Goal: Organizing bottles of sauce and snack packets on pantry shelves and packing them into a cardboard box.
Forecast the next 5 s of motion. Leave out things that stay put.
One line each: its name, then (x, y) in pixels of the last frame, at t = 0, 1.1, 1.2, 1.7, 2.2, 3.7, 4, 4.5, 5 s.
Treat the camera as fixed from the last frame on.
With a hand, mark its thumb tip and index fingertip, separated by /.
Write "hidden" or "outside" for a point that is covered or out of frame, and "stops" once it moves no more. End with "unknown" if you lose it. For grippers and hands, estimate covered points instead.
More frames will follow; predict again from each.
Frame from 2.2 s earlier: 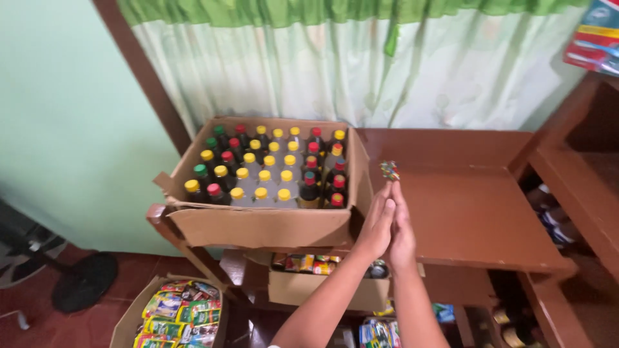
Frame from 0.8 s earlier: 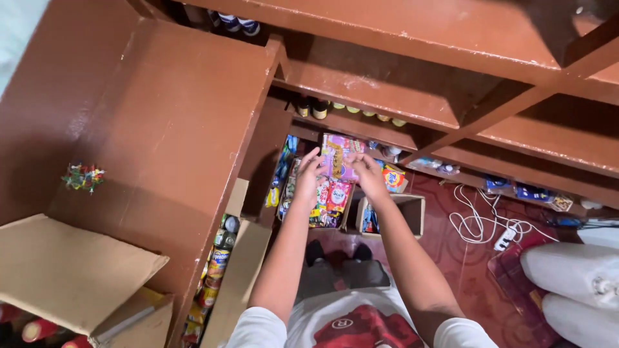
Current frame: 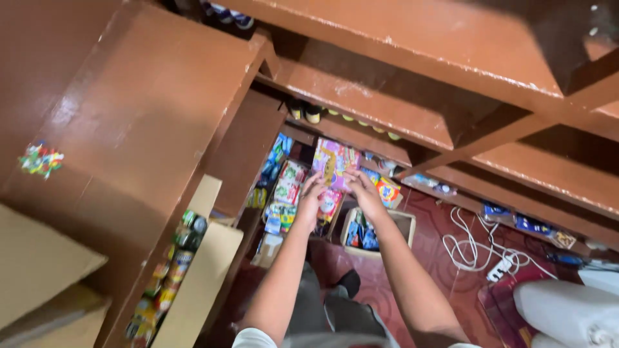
dark sauce bottle with red cap and yellow label: (312, 112) (310, 90) (311, 86) (319, 89) (320, 101) (253, 62) (188, 78) outside outside
left hand: (319, 182)/(321, 173) (307, 102)/(301, 89) (306, 107)/(302, 92) (313, 105)/(311, 88) (305, 101)/(309, 92) (237, 79)/(271, 70) (172, 98)/(201, 75) outside outside
right hand: (349, 181)/(346, 171) (311, 102)/(322, 86) (308, 96)/(324, 82) (311, 98)/(328, 85) (315, 108)/(322, 94) outside/(226, 9) outside/(138, 11) unknown

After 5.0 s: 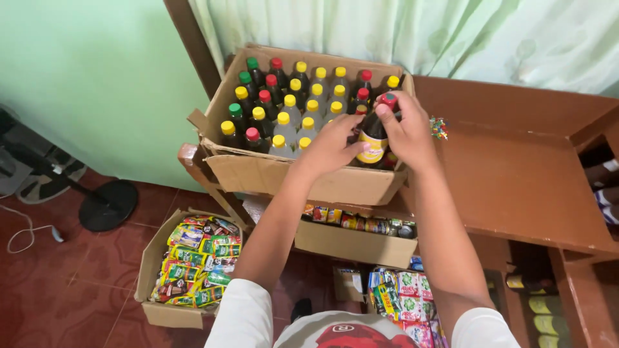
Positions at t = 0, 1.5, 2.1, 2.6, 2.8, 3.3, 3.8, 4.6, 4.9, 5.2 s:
dark sauce bottle with red cap and yellow label: (374, 135) (366, 148) (366, 148) (366, 148) (366, 148) (366, 148) (366, 148) (366, 148) (366, 148) hidden
left hand: (368, 145)/(365, 117) (285, 140)/(281, 126) (243, 89)/(250, 106) (262, 92)/(278, 115) (254, 95)/(262, 123) (187, 50)/(192, 59) (274, 87)/(279, 75) (301, 125)/(292, 105) (392, 118)/(387, 96) (419, 116)/(426, 95)
right hand: (379, 105)/(383, 100) (355, 135)/(364, 121) (229, 104)/(225, 86) (227, 115)/(224, 104) (228, 118)/(225, 107) (219, 122)/(211, 93) (249, 114)/(278, 95) (453, 183)/(452, 194) (453, 140)/(472, 129) (406, 137)/(419, 115)

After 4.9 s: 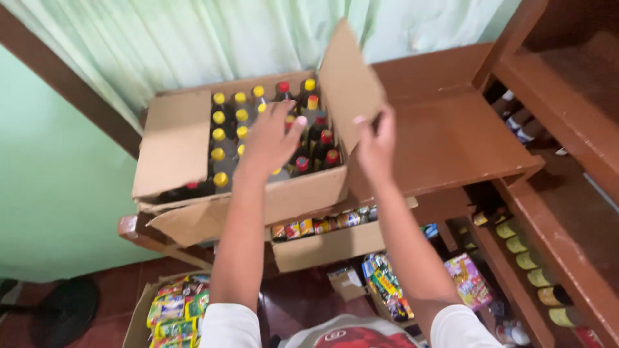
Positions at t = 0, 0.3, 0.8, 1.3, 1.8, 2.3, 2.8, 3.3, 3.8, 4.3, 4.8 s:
left hand: (299, 119)/(287, 100) (317, 109)/(314, 89) (214, 170)/(196, 151) (176, 74)/(177, 75) (185, 59)/(182, 73) (178, 67)/(178, 75) (178, 71)/(179, 79) (168, 71)/(167, 77) (175, 76)/(175, 80) (172, 74)/(164, 75) (172, 78)/(168, 78)
right hand: (361, 118)/(372, 102) (317, 131)/(320, 107) (278, 175)/(278, 148) (275, 72)/(288, 72) (287, 57)/(304, 48) (281, 55)/(308, 47) (281, 55)/(306, 50) (301, 50)/(316, 55) (299, 50)/(316, 55) (299, 48)/(309, 47) (301, 47)/(312, 54)

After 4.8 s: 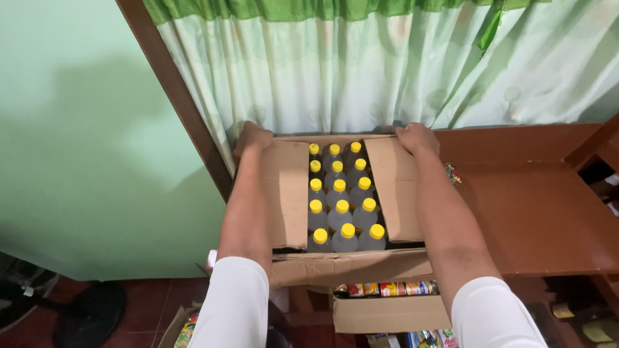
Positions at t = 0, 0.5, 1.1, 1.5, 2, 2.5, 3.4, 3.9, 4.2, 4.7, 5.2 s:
large cardboard box of sauce bottles: (340, 205) (340, 205) (340, 205) (340, 205) (340, 205) (340, 217) (342, 217) (340, 219) (340, 218) (342, 219) (343, 224)
left hand: (267, 141)/(262, 139) (268, 143)/(254, 138) (269, 145)/(249, 138) (270, 148)/(251, 143) (270, 144)/(248, 137) (265, 148)/(257, 148) (272, 143)/(264, 145) (269, 142)/(253, 136) (269, 141)/(249, 131) (269, 142)/(247, 132) (265, 142)/(245, 134)
right hand: (398, 129)/(405, 135) (400, 136)/(405, 140) (400, 138)/(404, 140) (399, 138)/(405, 142) (400, 140)/(404, 144) (398, 140)/(403, 146) (393, 141)/(409, 134) (394, 140)/(413, 136) (397, 139)/(416, 135) (401, 140)/(421, 138) (404, 140)/(425, 139)

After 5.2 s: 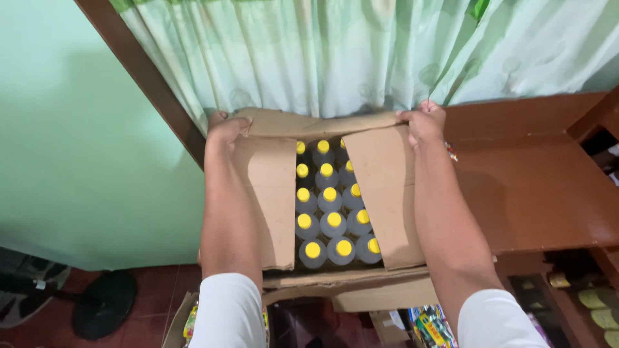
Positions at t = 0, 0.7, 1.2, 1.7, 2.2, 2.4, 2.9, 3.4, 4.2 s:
large cardboard box of sauce bottles: (333, 210) (337, 207) (339, 209) (330, 205) (340, 199) (344, 200) (328, 193) (322, 184) (322, 195)
left hand: (249, 125)/(227, 118) (253, 129)/(245, 121) (245, 147)/(238, 125) (313, 195)/(308, 166) (323, 196)/(319, 163) (322, 196)/(316, 159) (312, 187)/(301, 158) (305, 178)/(298, 160) (266, 140)/(274, 155)
right hand: (398, 115)/(421, 112) (403, 113)/(406, 102) (444, 97)/(426, 90) (398, 169)/(380, 158) (374, 259)/(379, 258) (382, 238)/(393, 223) (415, 257)/(400, 257) (375, 261)/(372, 255) (358, 208)/(374, 180)

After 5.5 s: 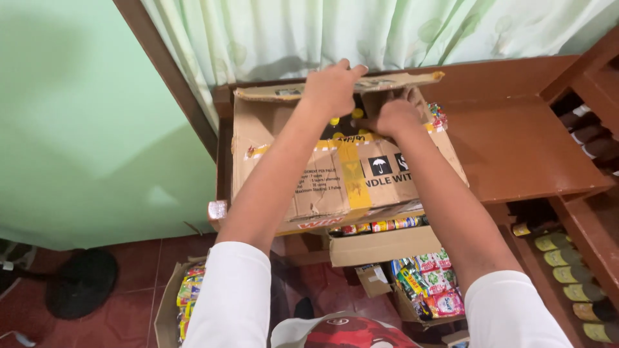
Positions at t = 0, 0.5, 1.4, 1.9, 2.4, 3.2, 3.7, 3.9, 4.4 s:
large cardboard box of sauce bottles: (343, 155) (348, 153) (361, 151) (356, 152) (357, 151) (356, 152) (352, 158) stops
left hand: (344, 97)/(362, 71) (362, 67)/(383, 51) (385, 106)/(383, 95) (331, 145)/(319, 150) (335, 125)/(317, 139) (271, 111)/(274, 129) (297, 126)/(305, 110) (260, 146)/(242, 111) (260, 144)/(264, 123)
right hand: (354, 127)/(386, 87) (388, 106)/(397, 88) (468, 47)/(463, 45) (364, 117)/(369, 105) (330, 141)/(339, 130) (324, 162)/(338, 152) (349, 152)/(352, 135) (441, 154)/(458, 124) (432, 152)/(436, 121)

